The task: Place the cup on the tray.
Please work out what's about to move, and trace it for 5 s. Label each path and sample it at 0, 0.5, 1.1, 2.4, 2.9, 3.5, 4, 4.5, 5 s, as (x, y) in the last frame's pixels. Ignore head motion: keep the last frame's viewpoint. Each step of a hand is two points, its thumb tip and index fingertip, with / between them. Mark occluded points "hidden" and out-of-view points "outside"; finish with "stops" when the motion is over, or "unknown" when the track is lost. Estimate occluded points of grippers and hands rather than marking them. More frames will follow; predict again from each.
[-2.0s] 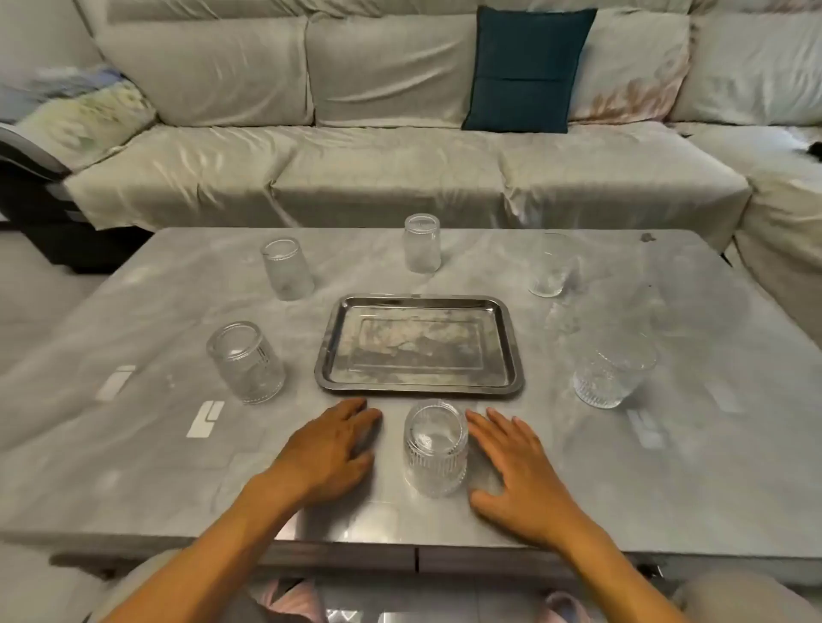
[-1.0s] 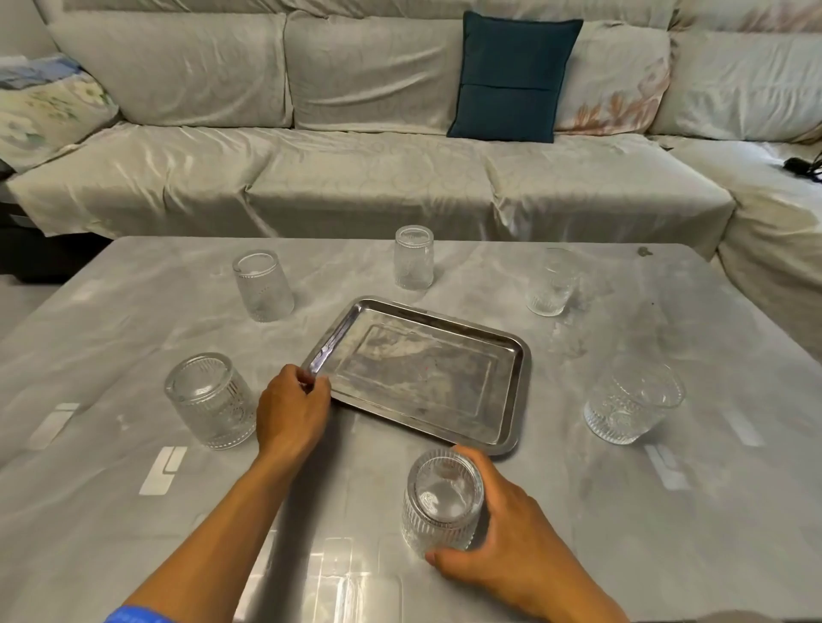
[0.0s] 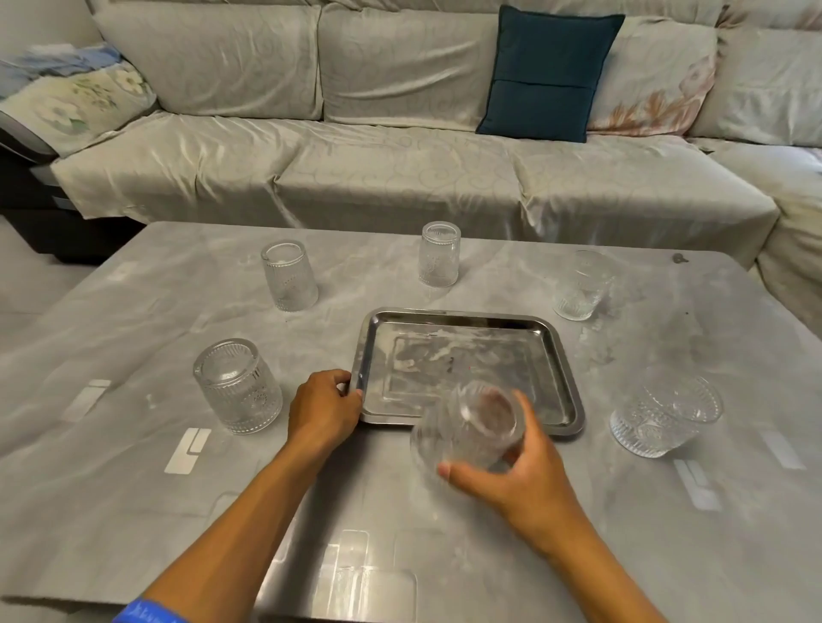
ribbed clear glass cup: (467, 430) (410, 326) (399, 318) stops
ribbed clear glass cup: (239, 385) (239, 385) (239, 385) (474, 328) (452, 321) stops
ribbed clear glass cup: (664, 415) (664, 415) (664, 415) (664, 415) (664, 415) (664, 415) (662, 408) (602, 359) (506, 330)
left hand: (356, 387)/(362, 387) (360, 388)/(368, 388) (350, 354)/(346, 342) (373, 351)/(362, 338) (357, 390)/(366, 387) (377, 404)/(370, 385) (378, 402)/(367, 378) (382, 402)/(373, 379) (380, 405)/(381, 395)
right hand: (435, 480)/(467, 399) (384, 346)/(419, 305) (389, 356)/(427, 316) (440, 355)/(482, 314) (428, 347)/(465, 308) (593, 373)/(629, 332) (612, 405)/(714, 367) (582, 370)/(626, 333) (484, 330)/(510, 295)

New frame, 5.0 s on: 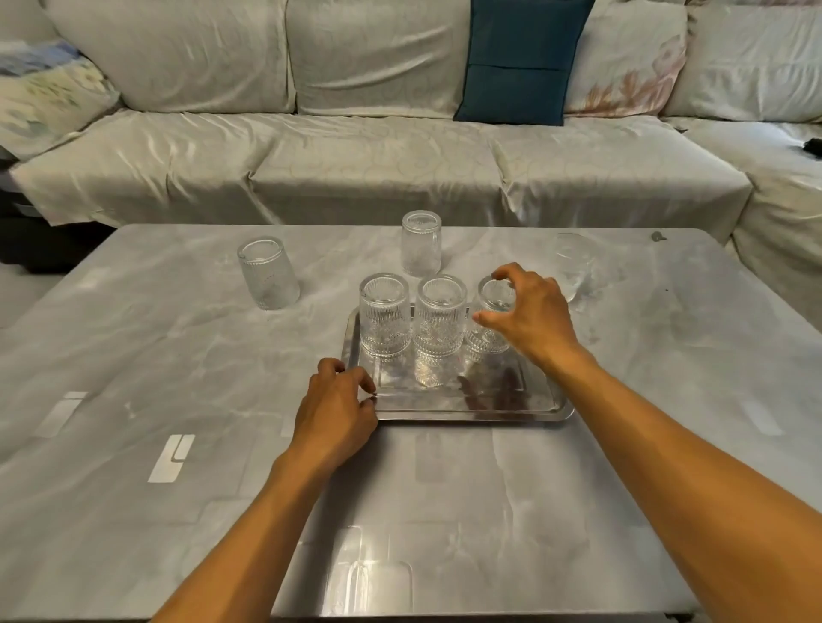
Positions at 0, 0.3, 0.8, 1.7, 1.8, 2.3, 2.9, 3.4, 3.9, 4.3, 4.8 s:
ribbed clear glass cup: (268, 272) (268, 272) (272, 269) (368, 345) (375, 344) (379, 358) (386, 360) stops
ribbed clear glass cup: (421, 243) (421, 243) (421, 243) (421, 243) (421, 243) (421, 243) (421, 243) (429, 198) (461, 345) (443, 359) (444, 361)
left hand: (369, 397)/(370, 388) (371, 396)/(368, 382) (277, 280)/(230, 246) (397, 357)/(365, 316) (404, 355)/(370, 315) (411, 365)/(376, 323) (318, 323)/(334, 325) (327, 320)/(332, 311) (393, 358)/(397, 342) (389, 366)/(395, 347) (402, 353)/(406, 326)
right hand: (470, 316)/(494, 280) (474, 310)/(491, 280) (419, 403)/(409, 352) (437, 424)/(430, 410) (436, 426)/(429, 409) (437, 423)/(428, 406) (421, 229)/(427, 176) (421, 194)/(439, 161) (438, 338)/(456, 298) (422, 358)/(438, 317) (550, 273)/(606, 244)

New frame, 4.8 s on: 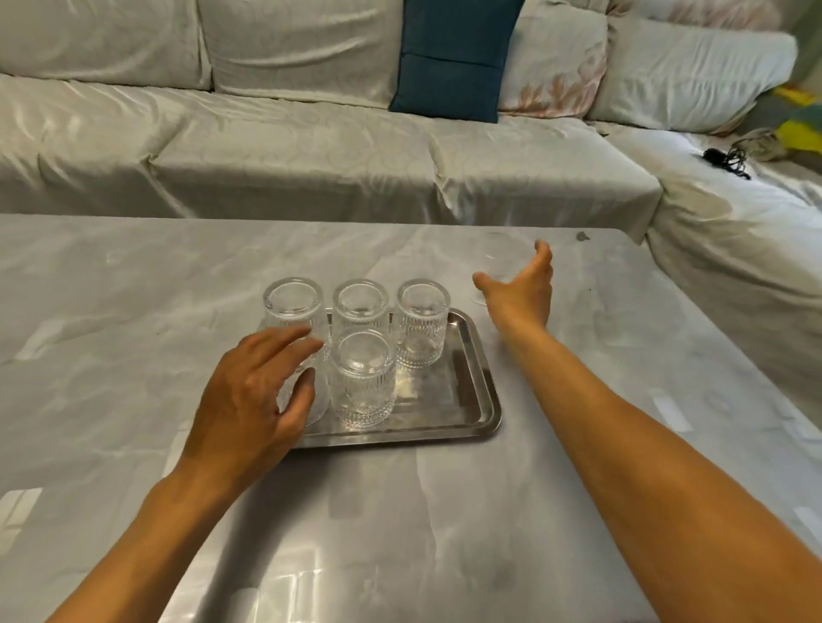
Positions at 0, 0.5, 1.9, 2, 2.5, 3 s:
ribbed clear glass cup: (503, 267) (490, 260) (433, 372) stops
left hand: (309, 375)/(314, 341) (306, 382)/(306, 350) (244, 400)/(240, 388) (248, 400)/(247, 393) (261, 416)/(256, 345) (274, 417)/(303, 320)
right hand: (477, 277)/(532, 246) (478, 280)/(506, 268) (489, 381)/(495, 389) (480, 391)/(486, 401) (472, 394)/(467, 342) (448, 409)/(441, 311)

